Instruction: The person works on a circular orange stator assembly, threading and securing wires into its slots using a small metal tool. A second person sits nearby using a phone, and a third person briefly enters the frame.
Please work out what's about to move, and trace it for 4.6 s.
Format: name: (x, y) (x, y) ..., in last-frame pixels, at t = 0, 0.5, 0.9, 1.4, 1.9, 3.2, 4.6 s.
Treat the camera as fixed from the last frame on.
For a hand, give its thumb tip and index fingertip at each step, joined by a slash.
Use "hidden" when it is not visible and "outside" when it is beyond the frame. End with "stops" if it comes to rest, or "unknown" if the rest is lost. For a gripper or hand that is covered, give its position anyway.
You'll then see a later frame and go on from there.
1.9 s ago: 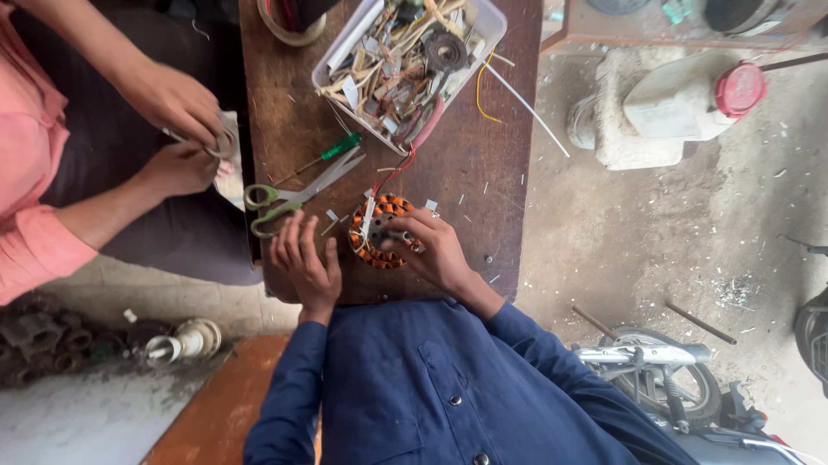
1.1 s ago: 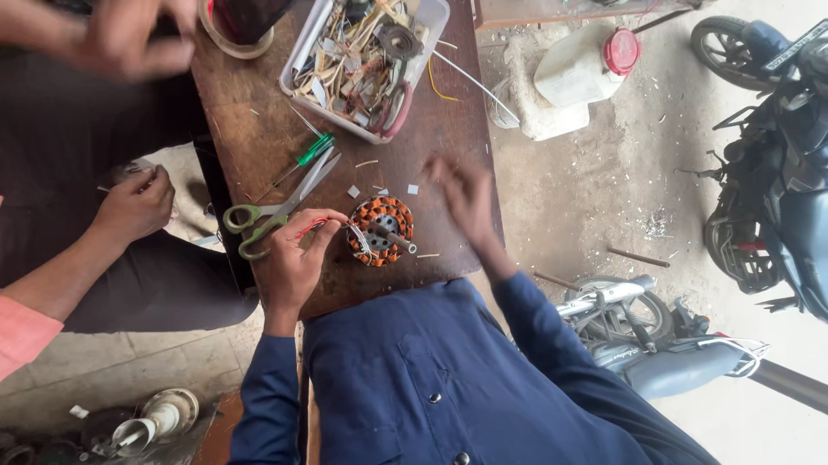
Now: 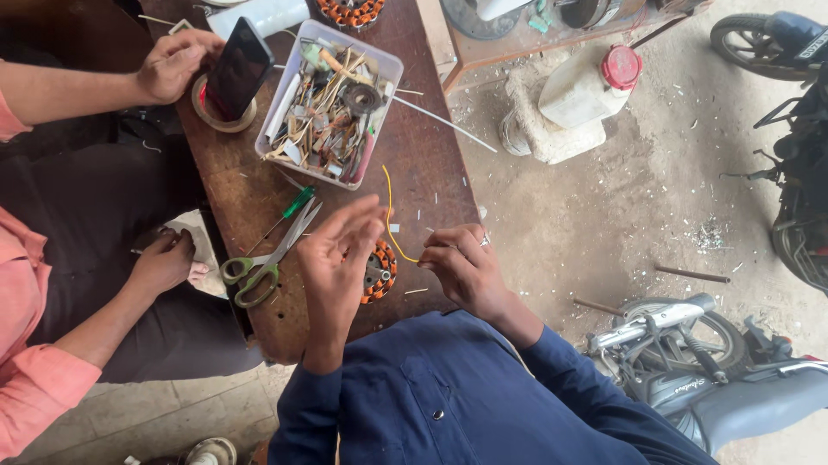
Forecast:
thin yellow wire: (389, 222) (329, 244) (369, 227) hidden hidden hidden (370, 269)
left hand: (380, 222)/(376, 196) (333, 239)/(324, 223) (357, 246)/(347, 258) (369, 283)/(368, 276) (363, 275)/(359, 270) (376, 261)/(373, 249) (364, 252)/(356, 249)
right hand: (424, 263)/(425, 256) (389, 279)/(395, 261) (403, 281)/(401, 275) (379, 292)/(378, 298) (374, 300)/(380, 308) (382, 275)/(379, 286) (378, 286)/(382, 295)

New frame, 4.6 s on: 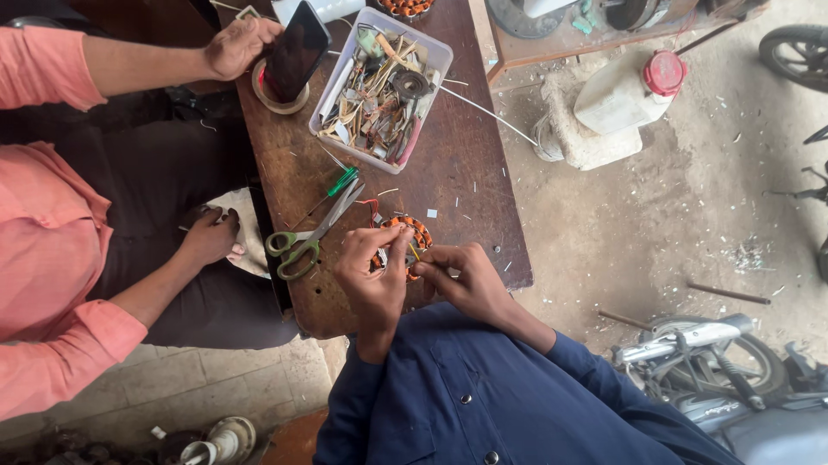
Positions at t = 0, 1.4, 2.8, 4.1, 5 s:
thin yellow wire: (413, 251) (410, 278) (401, 255) (475, 242) (471, 272)
left hand: (410, 232)/(403, 227) (431, 255)/(434, 239) (386, 225)/(384, 224) (405, 270)/(403, 237) (374, 256)/(356, 231)
right hand: (419, 269)/(422, 278) (426, 261)/(423, 276) (411, 274)/(416, 293) (505, 253)/(505, 254) (496, 292)/(499, 295)

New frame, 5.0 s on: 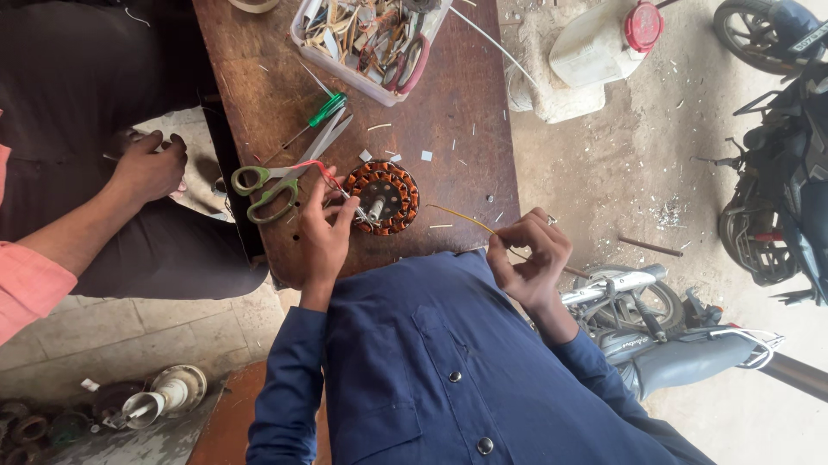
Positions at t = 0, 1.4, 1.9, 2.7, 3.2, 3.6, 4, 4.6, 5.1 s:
orange-wound circular stator with shaft and leads: (380, 199) (389, 194) (391, 192) (381, 180) (381, 180) (381, 180) (381, 187) stops
thin yellow wire: (471, 220) (464, 210) (468, 207) (460, 196) (457, 201) (444, 189) (434, 191) (429, 192) (445, 179)
left hand: (356, 198)/(335, 168) (380, 213)/(352, 171) (392, 211)/(361, 160) (405, 214)/(415, 180) (444, 191)/(446, 166) (431, 168)/(426, 142) (405, 171)/(385, 115) (389, 168)/(368, 123) (383, 177)/(367, 138)
right hand: (497, 241)/(499, 244) (483, 225)/(486, 227) (487, 221)/(490, 225) (477, 209)/(485, 215) (458, 210)/(461, 211) (455, 209)/(457, 210) (451, 207)/(453, 209) (450, 201)/(453, 203) (466, 195)/(467, 200)

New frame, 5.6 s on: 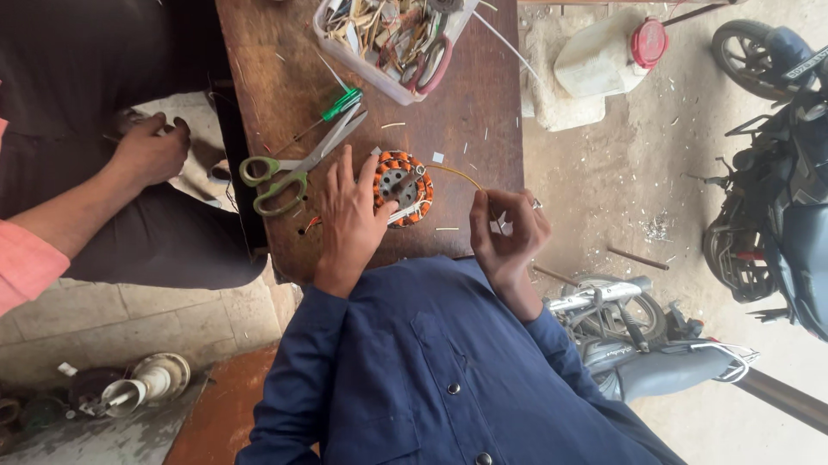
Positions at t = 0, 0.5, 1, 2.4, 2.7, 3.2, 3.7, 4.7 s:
orange-wound circular stator with shaft and leads: (399, 189) (398, 189) (398, 191) (384, 197) (381, 197) (378, 200) (372, 203) (362, 207)
thin yellow wire: (461, 174) (465, 168) (472, 167) (445, 188) (441, 184) (436, 197) hidden hidden
left hand: (393, 206)/(373, 152) (397, 207)/(378, 159) (399, 208)/(380, 162) (394, 219)/(374, 166) (392, 219)/(373, 167) (388, 221)/(370, 169) (383, 221)/(365, 170) (375, 225)/(352, 175)
right hand: (480, 193)/(487, 201) (484, 188)/(489, 195) (494, 188)/(497, 196) (462, 205)/(469, 207) (444, 191)/(447, 180) (445, 199)/(448, 207) (421, 194)/(429, 194) (403, 194)/(401, 192)

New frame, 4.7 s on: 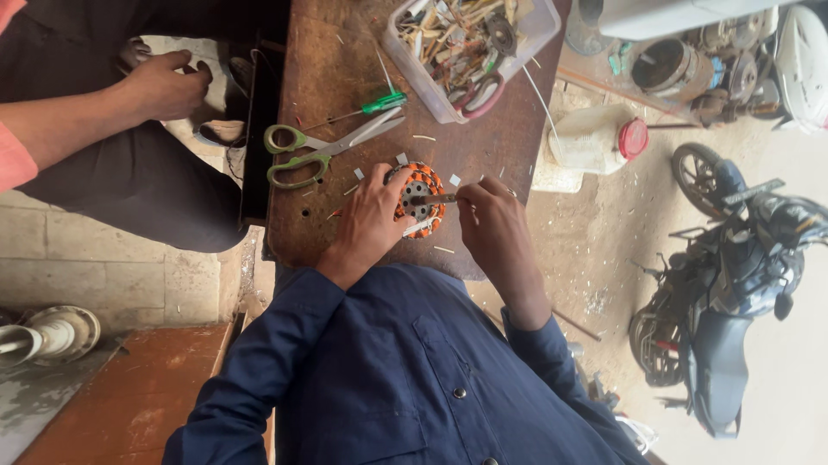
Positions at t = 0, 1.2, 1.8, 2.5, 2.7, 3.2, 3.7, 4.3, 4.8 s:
left hand: (412, 222)/(407, 169) (407, 220)/(400, 169) (399, 198)/(397, 170) (416, 200)/(406, 194) (414, 198)/(404, 194) (412, 199)/(404, 186) (406, 197)/(397, 187) (414, 206)/(406, 184) (411, 212)/(413, 193)
right hand: (461, 199)/(458, 196) (462, 185)/(449, 171) (449, 186)/(447, 174) (446, 176)/(444, 165) (447, 175)/(440, 162) (451, 178)/(447, 167) (424, 181)/(420, 168) (445, 188)/(441, 181) (449, 195)/(444, 184)

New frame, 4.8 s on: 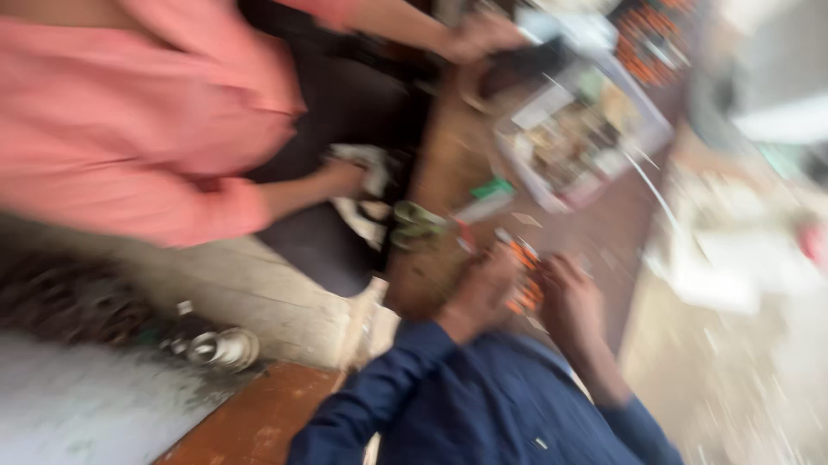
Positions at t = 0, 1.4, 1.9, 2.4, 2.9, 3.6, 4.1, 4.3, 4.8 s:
orange-wound circular stator with shaft and leads: (520, 276) (512, 285) (508, 281) (505, 280) (503, 285) (505, 287) stops
left hand: (513, 290)/(515, 273) (506, 285)/(501, 270) (504, 278)/(497, 273) (496, 274)/(490, 268) (508, 266)/(500, 261) (505, 226)/(514, 214) (519, 239)/(495, 248) (521, 242)/(501, 254) (517, 247)/(501, 260)
right hand: (546, 277)/(541, 267) (534, 283)/(538, 278) (533, 291)/(538, 281) (625, 382)/(583, 324) (510, 282)/(512, 260) (511, 268)/(516, 258) stops

